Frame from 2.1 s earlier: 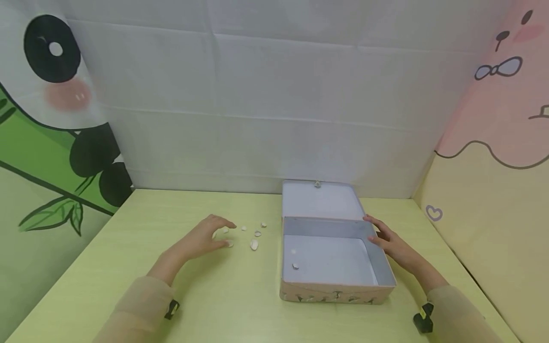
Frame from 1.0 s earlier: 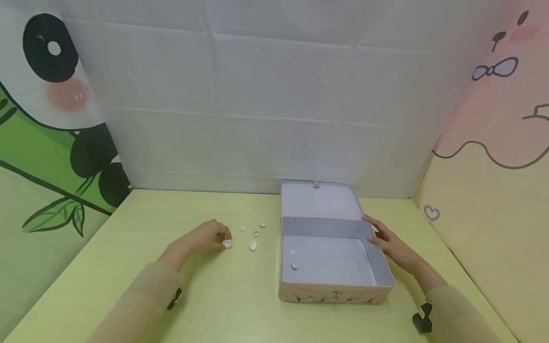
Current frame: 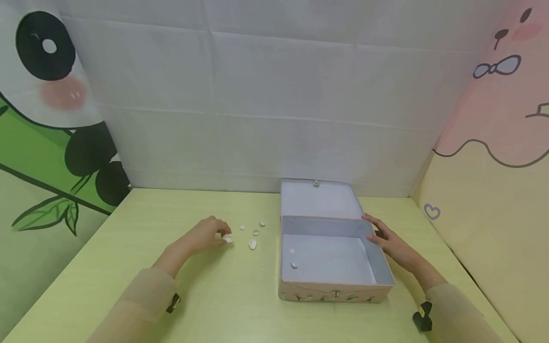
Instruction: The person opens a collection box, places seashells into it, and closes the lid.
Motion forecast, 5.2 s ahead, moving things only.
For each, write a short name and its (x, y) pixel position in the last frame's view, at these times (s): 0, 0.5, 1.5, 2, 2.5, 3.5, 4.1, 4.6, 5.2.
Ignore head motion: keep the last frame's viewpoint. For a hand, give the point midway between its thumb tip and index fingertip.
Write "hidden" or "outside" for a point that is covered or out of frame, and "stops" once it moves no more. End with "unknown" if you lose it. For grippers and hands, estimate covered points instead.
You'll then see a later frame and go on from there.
large white seashell: (227, 238) (232, 235) (258, 227) (278, 231) (296, 240) (292, 266) stops
left hand: (221, 238) (227, 235) (252, 227) (270, 232) (289, 240) (271, 222) (232, 210) (213, 213) (208, 224)

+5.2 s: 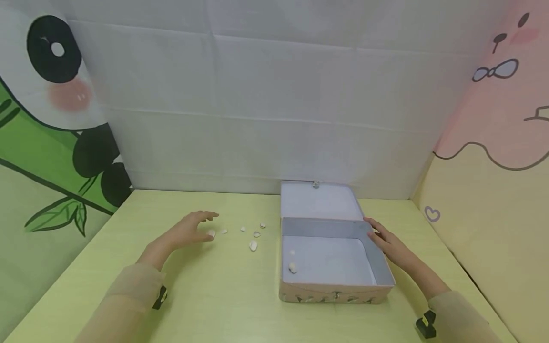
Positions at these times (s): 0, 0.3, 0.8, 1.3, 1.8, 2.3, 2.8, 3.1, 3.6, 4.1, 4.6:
large round white seashell: (211, 233) (211, 233) (210, 234) (210, 234) (211, 231) (217, 225) (237, 218) (253, 219) (280, 230) (298, 242) (302, 256)
left hand: (209, 225) (208, 229) (208, 235) (207, 236) (207, 231) (214, 226) (234, 220) (249, 221) (275, 232) (292, 242) (292, 240)

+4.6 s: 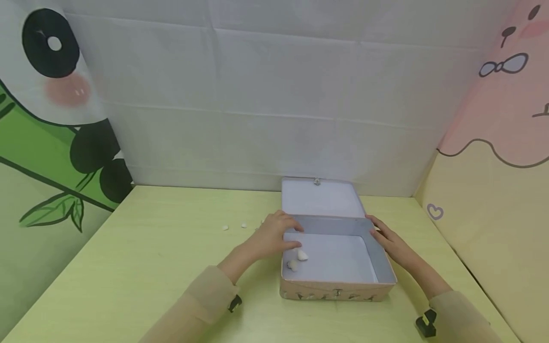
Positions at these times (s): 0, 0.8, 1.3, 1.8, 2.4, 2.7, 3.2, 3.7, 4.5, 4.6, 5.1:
small white seashell: (225, 227) hidden hidden hidden (227, 227) (226, 228) (226, 228) (227, 228) (242, 220) (246, 220) (264, 218)
left hand: (293, 237) (258, 213) (239, 210) (228, 217) (221, 227) (220, 229) (220, 228) (220, 227) (235, 220) (238, 219) (257, 218)

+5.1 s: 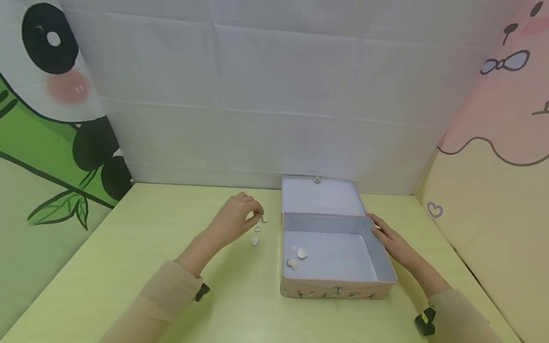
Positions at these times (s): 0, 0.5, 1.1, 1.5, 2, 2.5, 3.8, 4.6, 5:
small white seashell: (262, 217) (284, 224) (307, 245) (316, 260) stops
left hand: (254, 217) (277, 223) (299, 240) (291, 234) (273, 222) (251, 212) (239, 223) stops

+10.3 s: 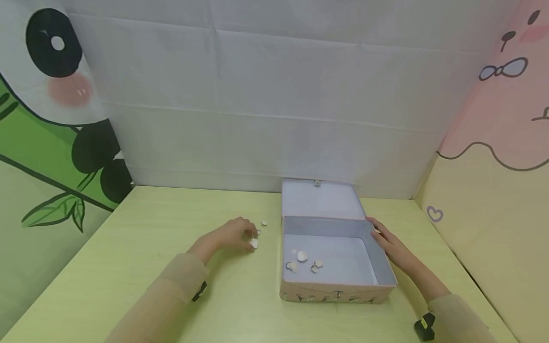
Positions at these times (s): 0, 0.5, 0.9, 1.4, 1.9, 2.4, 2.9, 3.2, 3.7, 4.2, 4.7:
oval white seashell: (254, 243) (254, 243) (254, 241) (258, 237) (270, 236) (287, 244) (300, 257) (302, 272) stops
left hand: (248, 243) (246, 245) (247, 243) (251, 238) (263, 238) (280, 245) (292, 258) (295, 256) (287, 241) (266, 218) (254, 220)

